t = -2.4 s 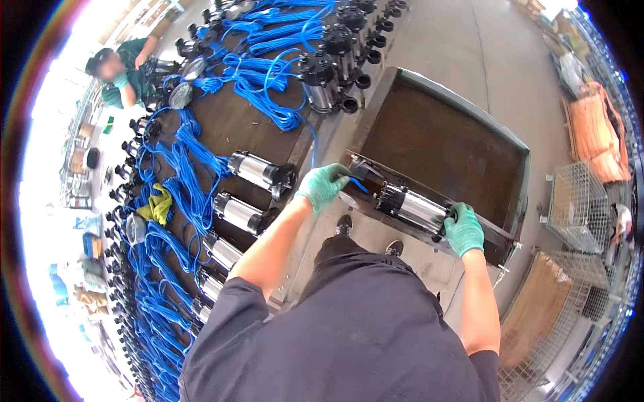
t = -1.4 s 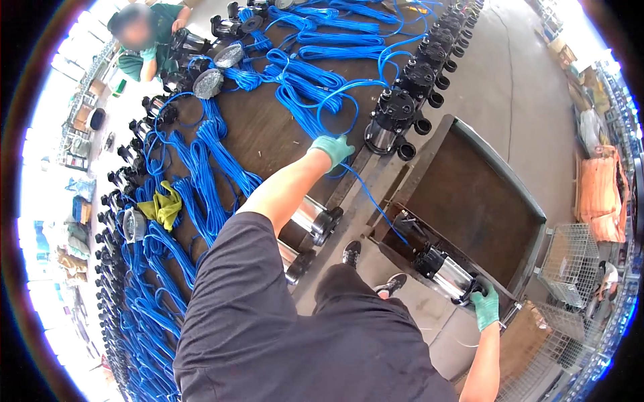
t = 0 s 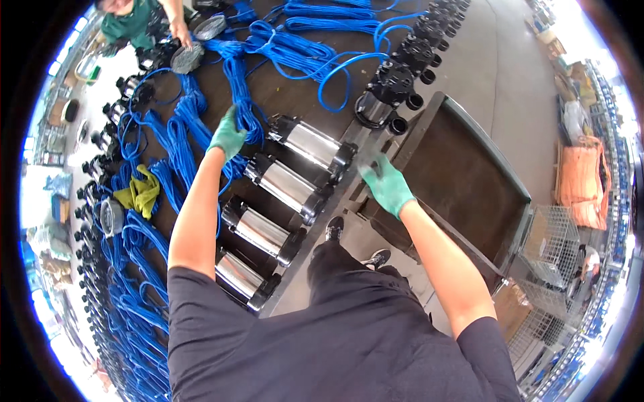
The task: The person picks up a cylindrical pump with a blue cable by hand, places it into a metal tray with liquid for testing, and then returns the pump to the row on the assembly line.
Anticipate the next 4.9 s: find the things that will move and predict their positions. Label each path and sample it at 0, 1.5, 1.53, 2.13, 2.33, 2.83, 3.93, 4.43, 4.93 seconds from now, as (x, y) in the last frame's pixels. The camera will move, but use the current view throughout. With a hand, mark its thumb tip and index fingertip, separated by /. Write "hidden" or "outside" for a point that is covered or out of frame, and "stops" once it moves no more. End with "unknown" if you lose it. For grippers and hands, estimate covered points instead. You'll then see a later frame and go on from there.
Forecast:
steel cylindrical pump with blue cable: (381, 96) (379, 98) (383, 99) (449, 254) (438, 252) (427, 240) (416, 229) stops
left hand: (244, 129)/(239, 103) (374, 43)/(388, 65) (383, 51)/(393, 75) (496, 231)/(477, 255) (449, 217)/(441, 225) (389, 212)/(378, 217) (410, 239)/(402, 218) stops
right hand: (363, 167)/(375, 161) (424, 335)/(418, 335) (424, 335)/(418, 335) (458, 281)/(460, 262) (468, 280)/(467, 267) (464, 260)/(472, 252) (485, 286)/(477, 286) (461, 274)/(461, 267) (469, 267)/(463, 260)

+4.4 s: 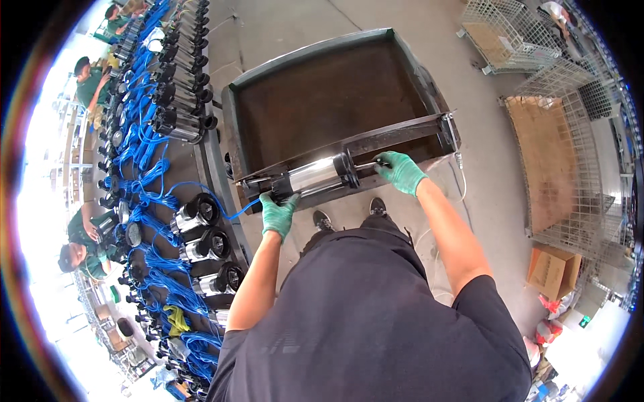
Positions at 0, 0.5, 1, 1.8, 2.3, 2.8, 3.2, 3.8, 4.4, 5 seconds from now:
metal air nozzle with hose: (453, 134) (453, 134) (453, 134) (453, 134) (453, 134) (453, 134) (453, 134) (453, 134) (448, 133) (432, 128)
right hand: (378, 167)/(377, 160) (375, 155)/(366, 155) (369, 159)/(373, 157) (381, 157)/(376, 151) (380, 160)/(376, 164) (385, 173)/(375, 157) (374, 153)/(371, 160) (380, 175)/(370, 160) (440, 145)/(452, 136) (423, 125)/(428, 124)

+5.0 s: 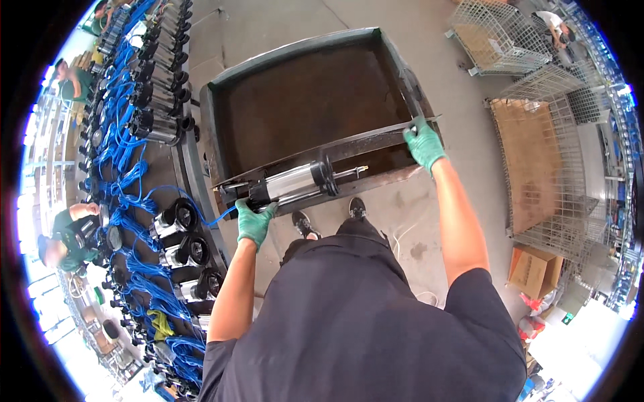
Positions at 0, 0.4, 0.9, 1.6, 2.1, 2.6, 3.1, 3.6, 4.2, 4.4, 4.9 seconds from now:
metal air nozzle with hose: (415, 134) (374, 173) (373, 173) (399, 161) (435, 136) stops
thin metal tube fitting: hidden hidden hidden hidden hidden (240, 185) (244, 187) (245, 199) (251, 200) stops
left hand: (274, 206)/(253, 197) (273, 206)/(251, 196) (276, 206)/(253, 199) (274, 205)/(255, 198) (279, 204)/(255, 198) (227, 185)/(231, 193) (230, 186)/(232, 190) (227, 199)/(232, 202) (237, 203)/(242, 204) (246, 208)/(245, 196) (246, 209)/(245, 197)
right hand: (405, 131)/(410, 129) (372, 157)/(366, 164) (370, 157)/(364, 163) (395, 153)/(394, 145) (429, 123)/(435, 124) (317, 150)/(321, 142) (311, 156)/(314, 152) stops

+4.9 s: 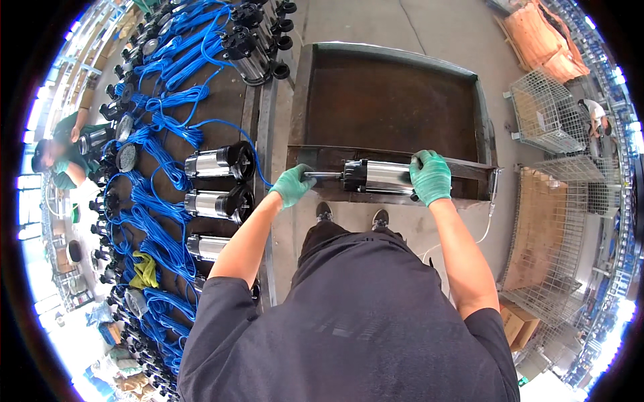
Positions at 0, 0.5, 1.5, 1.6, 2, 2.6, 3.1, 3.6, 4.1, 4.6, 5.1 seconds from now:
metal air nozzle with hose: (495, 187) (495, 187) (495, 187) (495, 187) (495, 187) (495, 187) (495, 187) (495, 187) (495, 187) (489, 188) (431, 162)
left hand: (315, 181)/(315, 169) (316, 175)/(319, 167) (310, 182)/(305, 177) (309, 179)/(301, 174) (308, 176)/(306, 166) (309, 180)/(310, 170) (315, 180)/(306, 182) (313, 181)/(309, 174) (301, 173)/(296, 170) (285, 187)/(280, 180) (412, 168)/(400, 138)
right hand: (415, 159)/(418, 158) (416, 159)/(418, 158) (410, 159)/(413, 161) (410, 159)/(413, 162) (409, 159)/(412, 161) (410, 159)/(413, 162) (410, 160)/(414, 162) (411, 161)/(414, 162) (407, 159)/(411, 160) (484, 198)/(486, 202) (417, 195)/(419, 184)

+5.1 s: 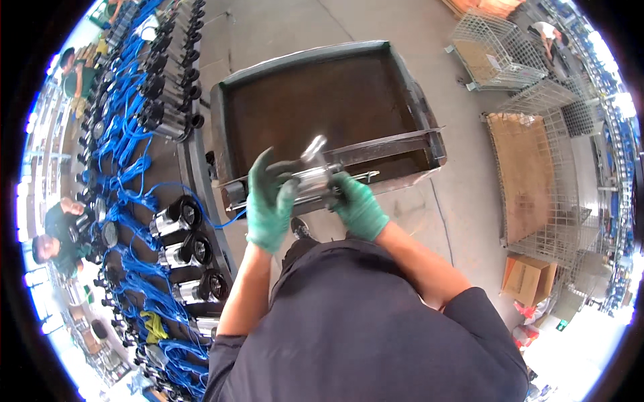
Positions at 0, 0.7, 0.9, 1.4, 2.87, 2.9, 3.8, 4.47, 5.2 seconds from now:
steel cylindrical pump with blue cable: (307, 188) (303, 189) (306, 189) (307, 190) (310, 185) (310, 185) (302, 191) (325, 126) (305, 127)
metal air nozzle with hose: (322, 161) (225, 226) (227, 223) (225, 222) (390, 149) (409, 146) (439, 144) stops
left hand: (286, 181)/(271, 155) (213, 204)/(224, 211) (220, 201)/(229, 208) (226, 200)/(233, 208) (295, 157)/(295, 145) (287, 164)/(287, 153) (228, 235)/(222, 228) (217, 173)/(212, 178) (249, 162)/(249, 157)
right hand: (327, 196)/(326, 185) (318, 162)/(317, 159) (319, 161)/(319, 158) (323, 162)/(322, 159) (388, 184)/(390, 171) (408, 178)/(412, 169) (330, 183)/(324, 170) (374, 110)/(368, 103) (324, 113)/(320, 109)

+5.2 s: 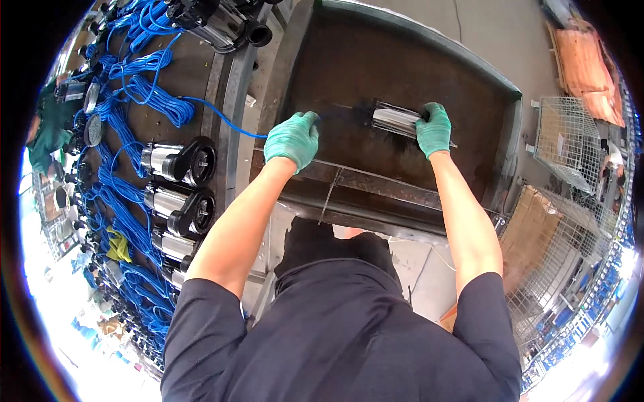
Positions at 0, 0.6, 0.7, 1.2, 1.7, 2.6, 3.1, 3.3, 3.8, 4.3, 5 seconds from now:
left hand: (312, 126)/(314, 118) (309, 126)/(307, 119) (310, 125)/(305, 119) (307, 121)/(300, 122) (305, 122)/(298, 124) (306, 122)/(298, 125) (305, 122)/(298, 125) (305, 122)/(298, 125) (306, 122)/(298, 125) (307, 119)/(298, 122) (303, 115)/(295, 116)
right hand: (423, 118)/(422, 112) (474, 147)/(475, 136) (486, 167)/(486, 159) (487, 174)/(488, 170) (486, 175)/(487, 171) (487, 175)/(488, 172) (487, 175)/(488, 172) (487, 175)/(488, 172) (487, 175)/(488, 172) (483, 172)/(485, 172) (396, 326)/(403, 318)

